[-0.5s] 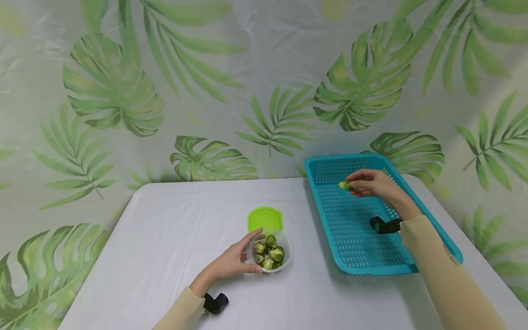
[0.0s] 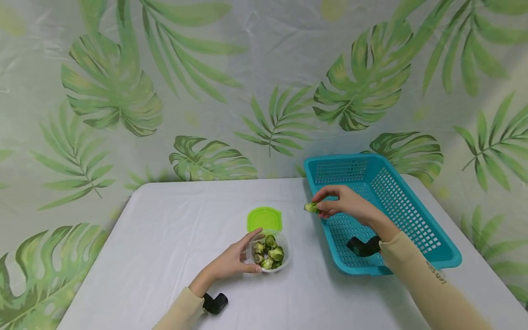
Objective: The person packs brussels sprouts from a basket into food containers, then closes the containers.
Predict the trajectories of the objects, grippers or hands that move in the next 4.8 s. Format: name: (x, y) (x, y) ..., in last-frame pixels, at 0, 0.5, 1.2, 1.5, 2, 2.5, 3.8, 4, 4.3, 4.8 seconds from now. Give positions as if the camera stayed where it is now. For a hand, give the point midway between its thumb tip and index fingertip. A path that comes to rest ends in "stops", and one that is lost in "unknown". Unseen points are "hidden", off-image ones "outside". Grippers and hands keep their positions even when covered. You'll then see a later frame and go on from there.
small green brussels sprout: (311, 208) (281, 235) (261, 251) (261, 251) (261, 251) (261, 251) hidden hidden hidden hidden
lime green plastic lid: (264, 220) (264, 220) (264, 220) (264, 220) (264, 220) (266, 215) (270, 248) stops
left hand: (265, 246) (265, 246) (266, 245) (262, 234) (257, 215) (257, 208) (258, 240) stops
right hand: (318, 204) (286, 229) (279, 227) (281, 217) (282, 214) (284, 210) (287, 233) stops

